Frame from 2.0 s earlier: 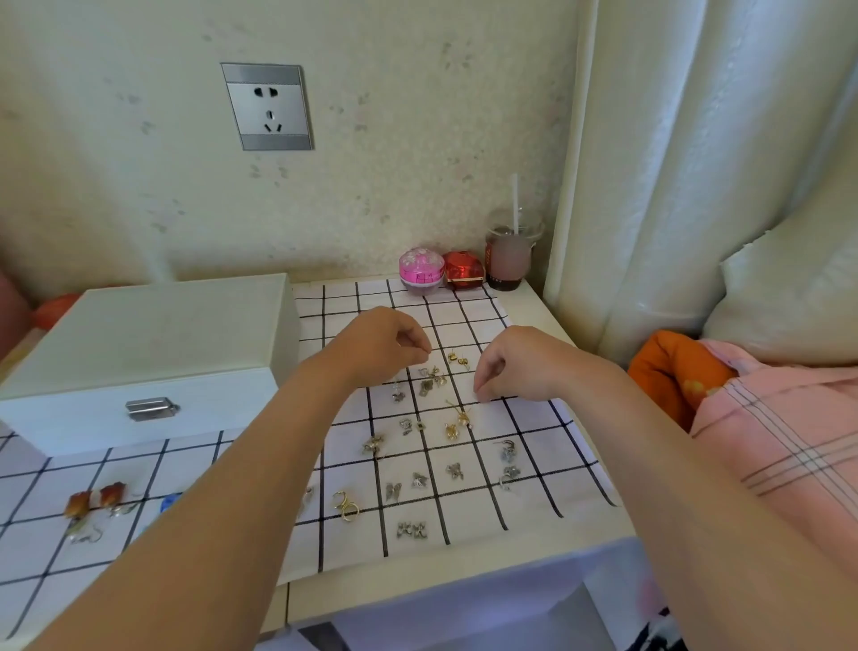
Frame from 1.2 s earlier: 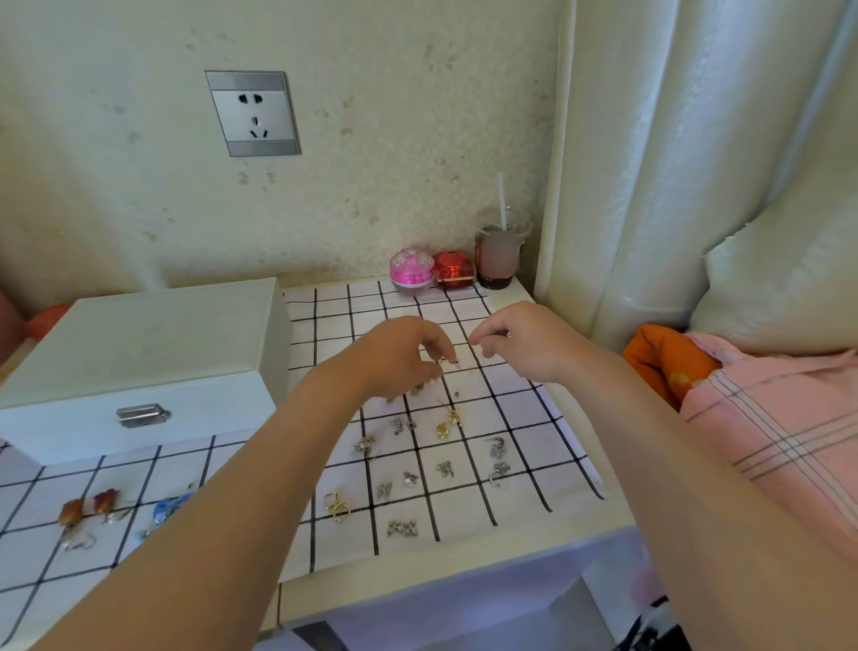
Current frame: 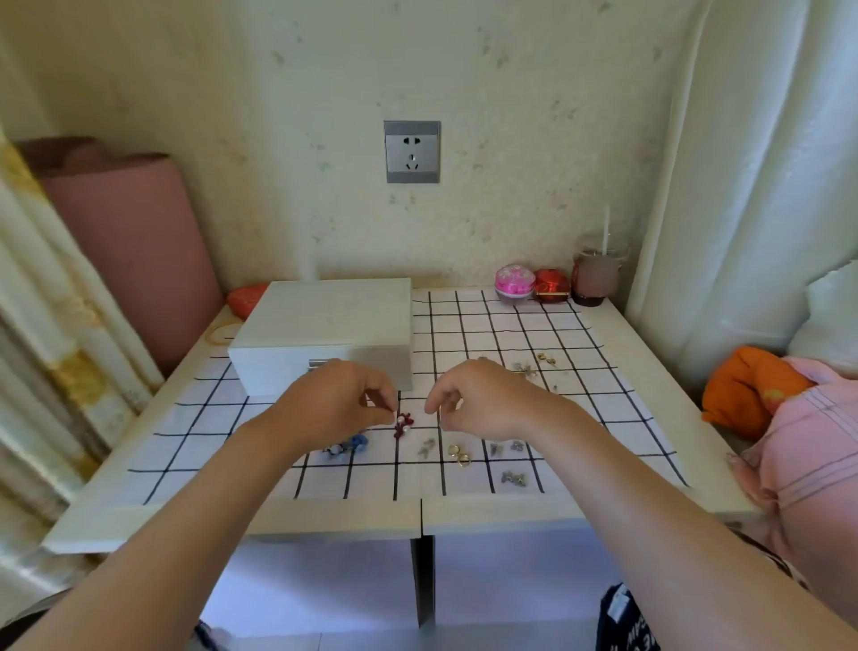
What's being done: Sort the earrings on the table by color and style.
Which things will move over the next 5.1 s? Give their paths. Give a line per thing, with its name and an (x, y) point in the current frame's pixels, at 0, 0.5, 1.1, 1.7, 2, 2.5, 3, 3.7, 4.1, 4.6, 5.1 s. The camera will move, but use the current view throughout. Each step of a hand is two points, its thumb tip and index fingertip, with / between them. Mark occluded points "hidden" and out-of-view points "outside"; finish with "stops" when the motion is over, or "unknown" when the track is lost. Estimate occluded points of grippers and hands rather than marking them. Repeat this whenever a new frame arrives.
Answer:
left hand: (395, 419)/(400, 415) (383, 472)/(396, 468) (473, 400)/(485, 395) (513, 391)/(520, 387) (516, 406)/(514, 401) (497, 405)/(496, 401) (494, 345)/(496, 340) (526, 312)/(528, 322) (500, 359)/(502, 357) (491, 353)/(494, 348) (489, 341)/(493, 338)
right hand: (442, 420)/(424, 411) (472, 380)/(459, 377) (510, 385)/(494, 384) (551, 347)/(537, 348) (551, 350)/(540, 350) (516, 355)/(514, 357) (507, 327)/(506, 320) (547, 326)/(542, 324) (575, 378)/(573, 374) (537, 361)/(527, 358) (522, 348)/(520, 351)

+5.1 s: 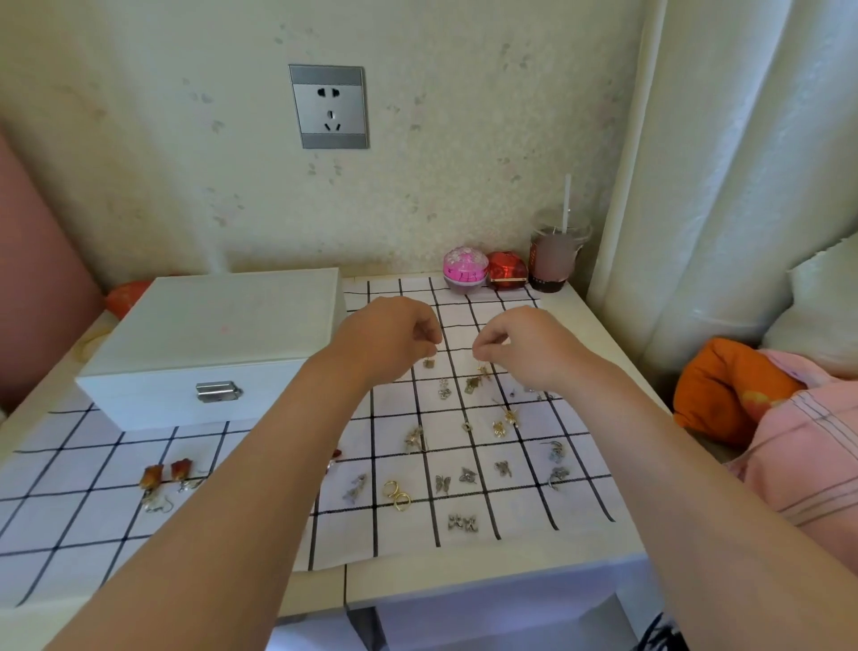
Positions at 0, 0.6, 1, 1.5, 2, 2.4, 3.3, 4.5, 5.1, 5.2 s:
dark gold earring: (472, 384) (472, 384) (472, 384) (472, 384) (472, 384) (472, 384) (466, 399) stops
left hand: (434, 344)/(438, 341) (437, 327)/(443, 325) (448, 339)/(455, 337) (462, 339)/(467, 328) (464, 320)/(459, 314) (454, 355)/(456, 354) (476, 387)/(479, 388) (433, 333)/(438, 336) (452, 336)/(441, 329) (441, 323)/(438, 321)
right hand: (474, 350)/(471, 354) (463, 341)/(448, 334) (490, 352)/(474, 352) (466, 346)/(468, 351) (465, 310)/(465, 325) (474, 351)/(475, 349) (503, 352)/(500, 360) (443, 360)/(439, 359) (444, 330)/(443, 342) (441, 320)/(440, 326)

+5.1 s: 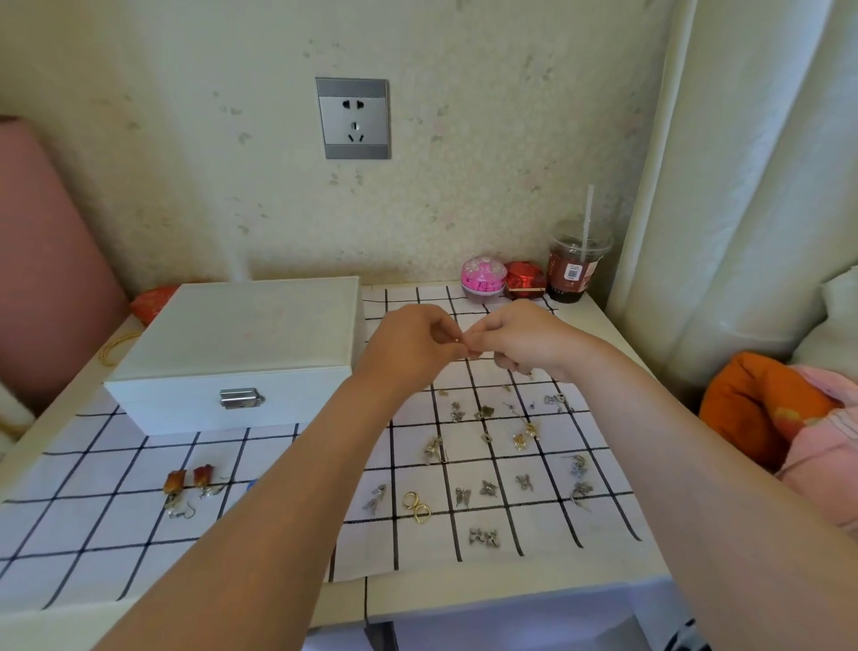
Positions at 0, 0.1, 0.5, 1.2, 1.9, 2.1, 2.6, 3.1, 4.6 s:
small gold stud earring: (444, 368) (444, 368) (438, 363) (439, 337) hidden hidden hidden hidden hidden
left hand: (472, 347)/(461, 339) (461, 333)/(459, 331) (431, 314)/(437, 314) (437, 327)/(438, 328) (458, 363)/(454, 370) (457, 376)/(454, 374) (438, 348)/(450, 340) (431, 388)/(435, 388) (491, 412)/(488, 403)
right hand: (464, 340)/(463, 352) (462, 330)/(460, 336) (451, 368)/(440, 360) (442, 343)/(440, 346) (495, 371)/(482, 361) (501, 377)/(492, 375) (505, 374)/(484, 371) (456, 380)/(442, 370) (512, 369)/(485, 380)

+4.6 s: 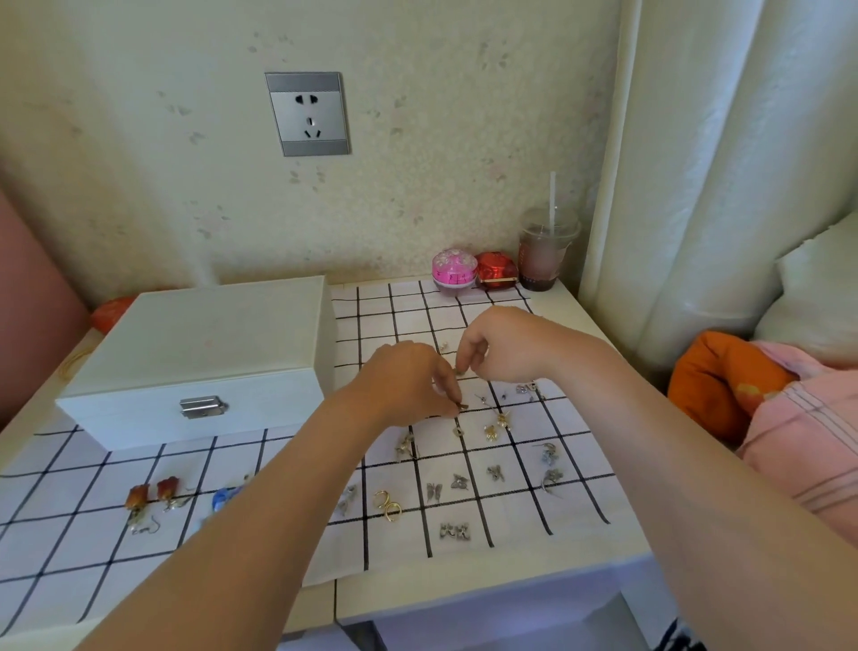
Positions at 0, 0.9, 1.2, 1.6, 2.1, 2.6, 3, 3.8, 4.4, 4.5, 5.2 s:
small round silver stud earring: hidden hidden hidden (285, 547) (285, 547) (285, 547) (285, 547) (285, 547) (285, 547) (285, 547) (391, 395)
dark gold earring: (461, 405) (458, 370) hidden hidden hidden hidden hidden hidden (457, 377) stops
left hand: (462, 405)/(460, 397) (432, 352)/(433, 353) (432, 366)/(433, 368) (420, 396)/(423, 398) (423, 398)/(422, 398) (363, 417)/(369, 418) (369, 419)/(379, 421) (407, 376)/(419, 353) (301, 411)/(303, 418) (269, 417)/(266, 437) (333, 410)/(349, 415)
right hand: (482, 361)/(455, 373) (466, 369)/(468, 374) (458, 377)/(456, 378) (449, 380)/(446, 376) (451, 424)/(447, 423) (381, 414)/(378, 414) (429, 365)/(412, 369) (413, 363)/(416, 366) (313, 482)/(310, 480) (290, 536)/(284, 521) (393, 401)/(385, 395)

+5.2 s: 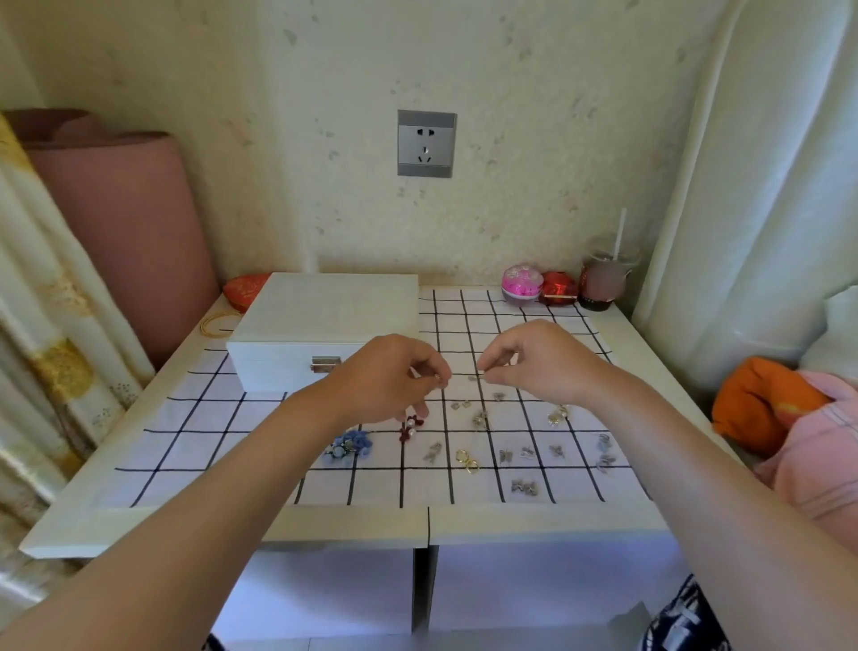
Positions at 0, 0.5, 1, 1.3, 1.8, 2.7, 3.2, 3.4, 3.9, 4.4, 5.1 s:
small round silver stud earring: (480, 372) (522, 396) hidden hidden hidden hidden hidden hidden hidden hidden hidden
left hand: (437, 376)/(450, 382) (495, 368)/(503, 370) (521, 338)/(521, 351) (529, 332)/(528, 348) (506, 387)/(505, 381) (506, 373)/(505, 374) (505, 384)/(505, 384) (491, 378)/(498, 379) (482, 418)/(488, 418) (492, 379)/(488, 373) (455, 388)/(457, 382)
right hand: (482, 377)/(476, 371) (528, 401)/(519, 396) (526, 370)/(521, 346) (524, 349)/(525, 344) (541, 400)/(529, 399) (547, 438)/(542, 436) (524, 377)/(513, 379) (518, 383)/(503, 378) (512, 378)/(498, 373) (488, 385)/(484, 371) (469, 374)/(461, 372)

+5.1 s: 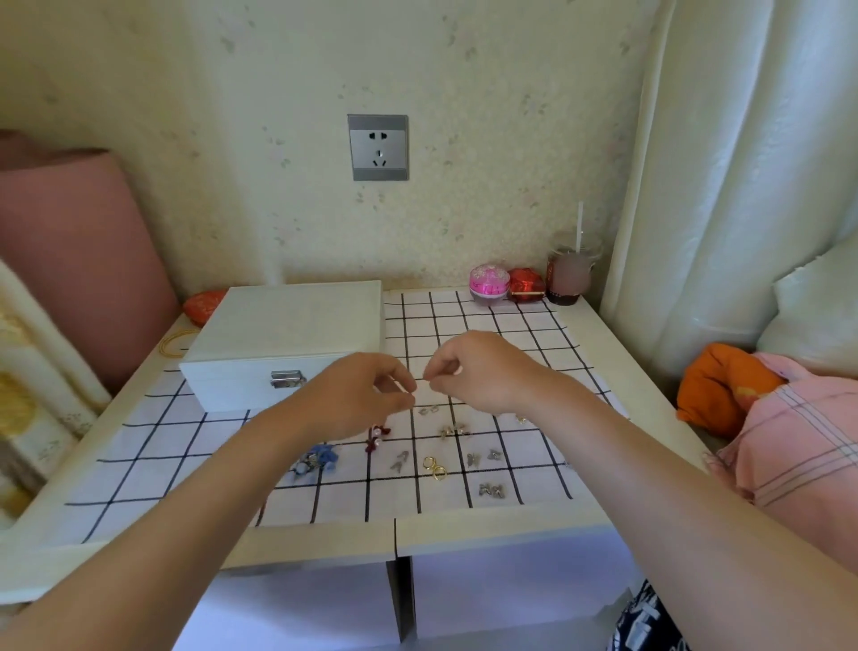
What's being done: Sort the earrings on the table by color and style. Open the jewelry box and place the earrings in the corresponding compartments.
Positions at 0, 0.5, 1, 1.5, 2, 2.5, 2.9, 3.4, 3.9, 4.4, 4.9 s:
white jewelry box: (286, 342) (281, 343) (284, 343) (280, 346) (286, 319) (303, 300) (281, 302) stops
blue flower earrings: (315, 460) (315, 460) (315, 460) (315, 460) (315, 460) (315, 460) (315, 460) (315, 460) (321, 459) (310, 424) (315, 421)
left hand: (416, 394)/(418, 389) (307, 379)/(267, 397) (295, 372)/(264, 391) (295, 375)/(265, 404) (262, 285)/(224, 236) (299, 302)/(268, 256) (277, 310)/(256, 261) (261, 437)/(265, 422) (301, 467)/(301, 455) (310, 432)/(310, 412) (302, 429)/(301, 403)
right hand: (431, 379)/(423, 377) (320, 367)/(306, 321) (317, 371)/(317, 322) (315, 329)/(315, 287) (362, 265)/(340, 228) (346, 293)/(365, 236) (338, 304)/(337, 251) (307, 427)/(270, 435) (321, 453)/(318, 447) (314, 423)/(310, 422) (317, 416)/(304, 398)

